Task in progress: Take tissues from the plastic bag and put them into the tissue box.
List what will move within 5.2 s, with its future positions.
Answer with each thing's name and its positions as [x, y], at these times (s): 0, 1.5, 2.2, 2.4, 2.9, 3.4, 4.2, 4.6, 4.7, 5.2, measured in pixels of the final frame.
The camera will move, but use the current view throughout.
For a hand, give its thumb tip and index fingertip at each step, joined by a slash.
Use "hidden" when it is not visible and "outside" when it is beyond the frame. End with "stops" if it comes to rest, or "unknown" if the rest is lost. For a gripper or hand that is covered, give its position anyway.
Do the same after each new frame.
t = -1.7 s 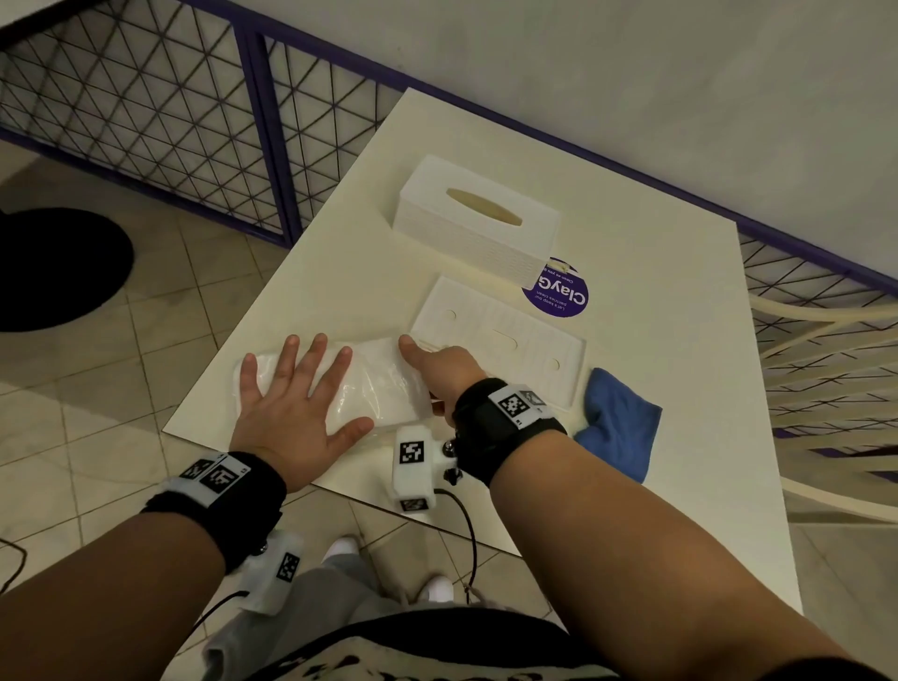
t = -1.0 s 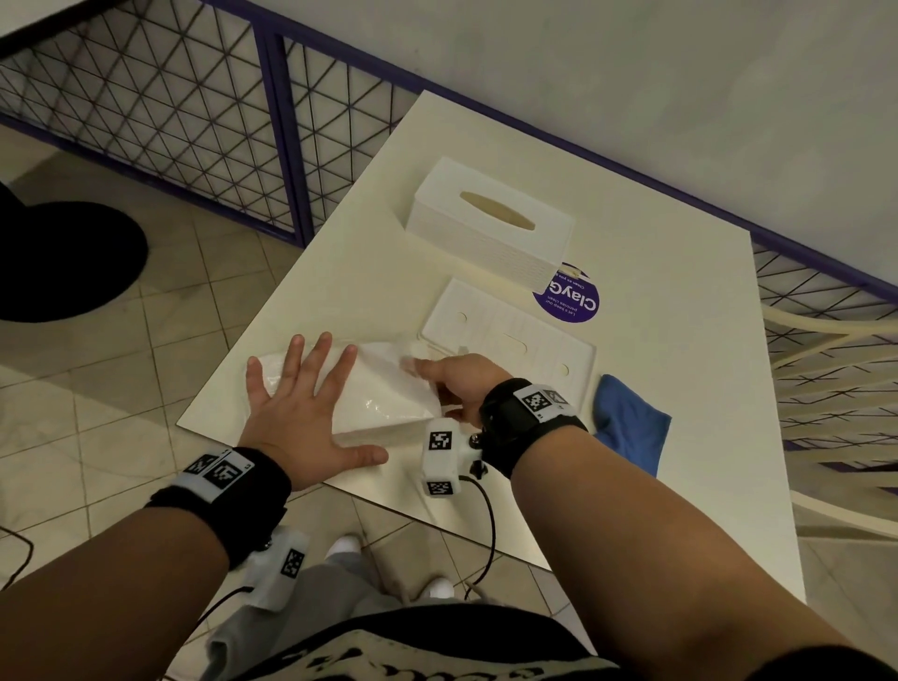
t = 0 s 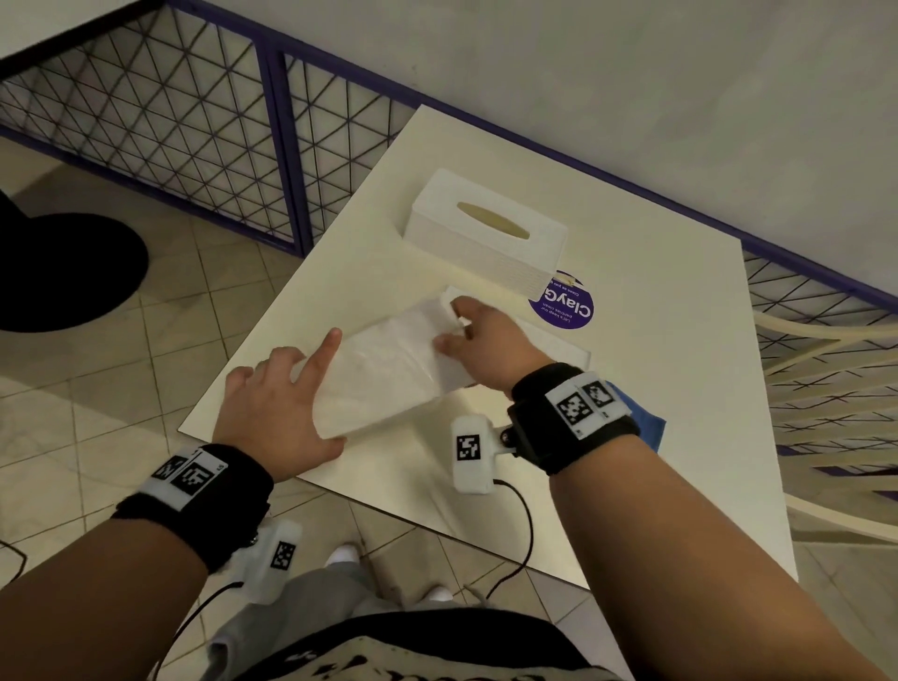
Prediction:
clear plastic bag: [306, 393] [366, 320] [366, 320] [366, 320] [283, 345] [294, 359] [284, 339] stops
stack of white tissues: [390, 368] [513, 365] [511, 336] stops
stack of white tissues: hidden hidden hidden hidden hidden [329, 320] [418, 269] [508, 368] [511, 379] [505, 399]
left hand: [350, 445]/[331, 332] [455, 351]/[444, 313] [447, 312]/[440, 263] [377, 316]/[338, 259] [333, 424]/[274, 315] [334, 426]/[267, 314] [392, 348]/[297, 248] [462, 344]/[458, 308] [469, 355]/[466, 327] [445, 390]/[453, 354]
right hand: [434, 339]/[438, 324] [559, 392]/[569, 380] [557, 331]/[561, 315] [468, 291]/[458, 278] [355, 307]/[362, 312] [336, 326]/[359, 307] [466, 241]/[475, 225] [562, 377]/[565, 352] [560, 405]/[564, 383] [544, 438]/[555, 417]

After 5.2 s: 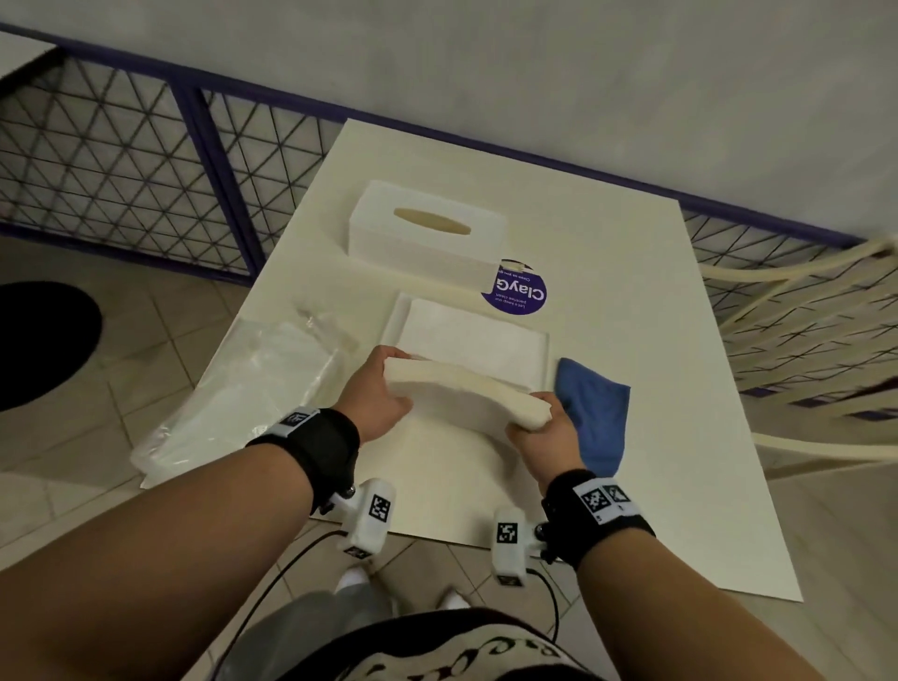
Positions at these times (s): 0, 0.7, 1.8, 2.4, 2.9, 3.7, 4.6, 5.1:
clear plastic bag: [241, 393] [241, 393] [257, 405] [266, 398] [298, 320] stops
stack of white tissues: [466, 395] [480, 333] [476, 330] [476, 330] [476, 330] [476, 330] [476, 330] hidden
stack of white tissues: hidden hidden hidden hidden [389, 277] [473, 407] [474, 402] [485, 354]
left hand: [408, 397]/[409, 360] [431, 321]/[412, 290] [282, 439]/[226, 331] [284, 447]/[242, 320] [354, 326]/[272, 235] [419, 416]/[434, 370] [413, 407]/[419, 375] [438, 345]/[425, 314]
right hand: [512, 426]/[518, 403] [525, 345]/[556, 333] [248, 371]/[290, 345] [293, 350]/[305, 336] [419, 248]/[418, 234] [509, 444]/[530, 408] [522, 441]/[536, 402] [533, 376]/[558, 348]

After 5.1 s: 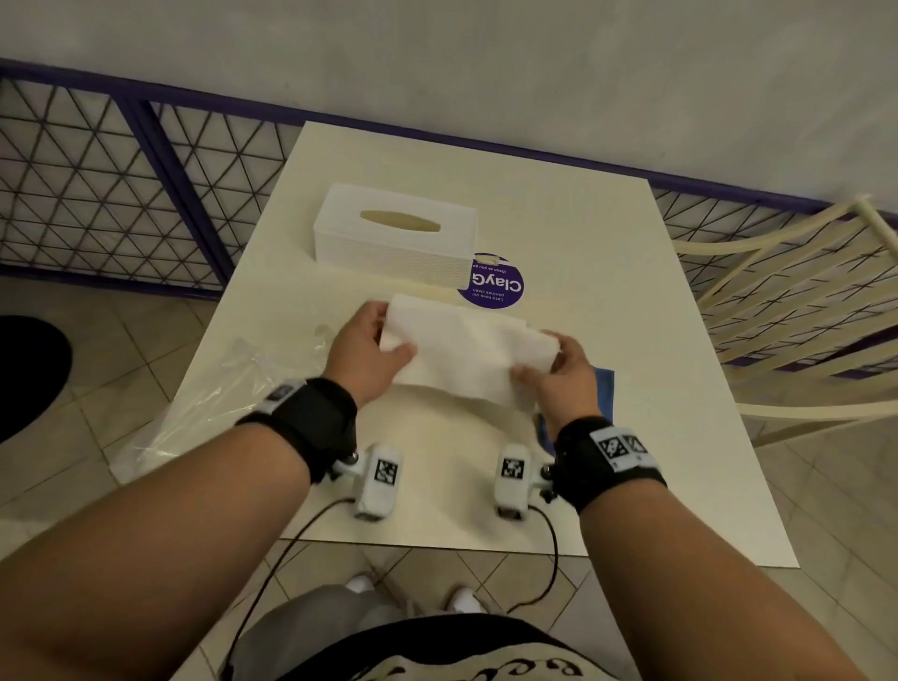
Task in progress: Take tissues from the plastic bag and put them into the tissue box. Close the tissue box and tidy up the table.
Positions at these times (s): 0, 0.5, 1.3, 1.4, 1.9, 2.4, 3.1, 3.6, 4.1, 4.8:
white tissue box cover: [396, 234] [396, 234] [396, 234] [396, 234] [396, 234] [396, 222] [462, 285] [450, 312] stops
stack of white tissues: [463, 352] [457, 331] [459, 331] [459, 330] [460, 323] [454, 311] stops
left hand: [414, 348]/[399, 317] [411, 308]/[383, 271] [448, 345]/[443, 304] [449, 344]/[442, 304] [452, 336]/[441, 301] [360, 236]/[313, 207] [382, 284]/[371, 288] [374, 309]/[364, 314] [375, 310]/[367, 283] [377, 318]/[378, 284]
right hand: [514, 370]/[537, 340] [513, 316]/[550, 297] [475, 339]/[487, 311] [476, 339]/[487, 312] [477, 330]/[484, 304] [464, 232]/[477, 244] [557, 290]/[556, 307] [539, 322]/[538, 329] [535, 324]/[540, 291] [541, 338]/[528, 297]

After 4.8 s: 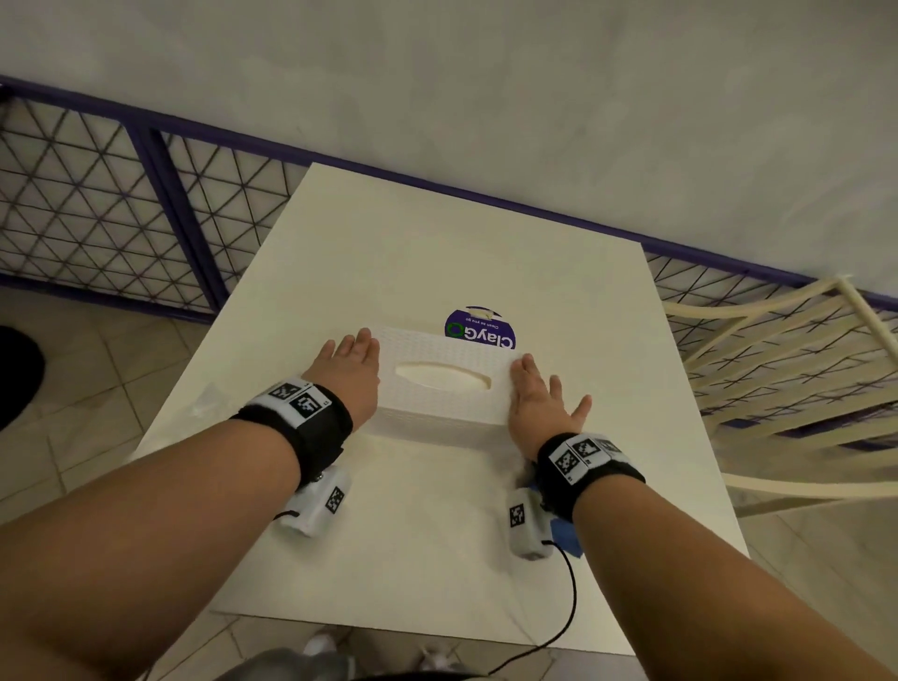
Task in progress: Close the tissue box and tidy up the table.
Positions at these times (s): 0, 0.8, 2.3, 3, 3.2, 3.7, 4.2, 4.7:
clear plastic bag: [199, 410] [199, 410] [199, 410] [162, 513] [164, 491] [326, 394] [639, 363] [590, 354]
white tissue box cover: [442, 385] [432, 379] [456, 361] [447, 394] stops
stack of white tissues: [442, 376] [419, 374] [464, 343] [451, 352] [451, 352] hidden hidden hidden
left hand: [363, 372]/[368, 336] [363, 375]/[368, 338] [373, 392]/[394, 352] [198, 455]/[169, 441] [213, 444]/[180, 422] [335, 319]/[345, 308] [424, 287]/[449, 284] [470, 285]/[478, 264]
right hand: [529, 404]/[519, 359] [438, 375]/[433, 383] [506, 385]/[521, 376] [239, 473]/[271, 496] [270, 439]/[285, 439] [474, 330]/[461, 321] [634, 280]/[590, 286] [580, 316]/[569, 285]

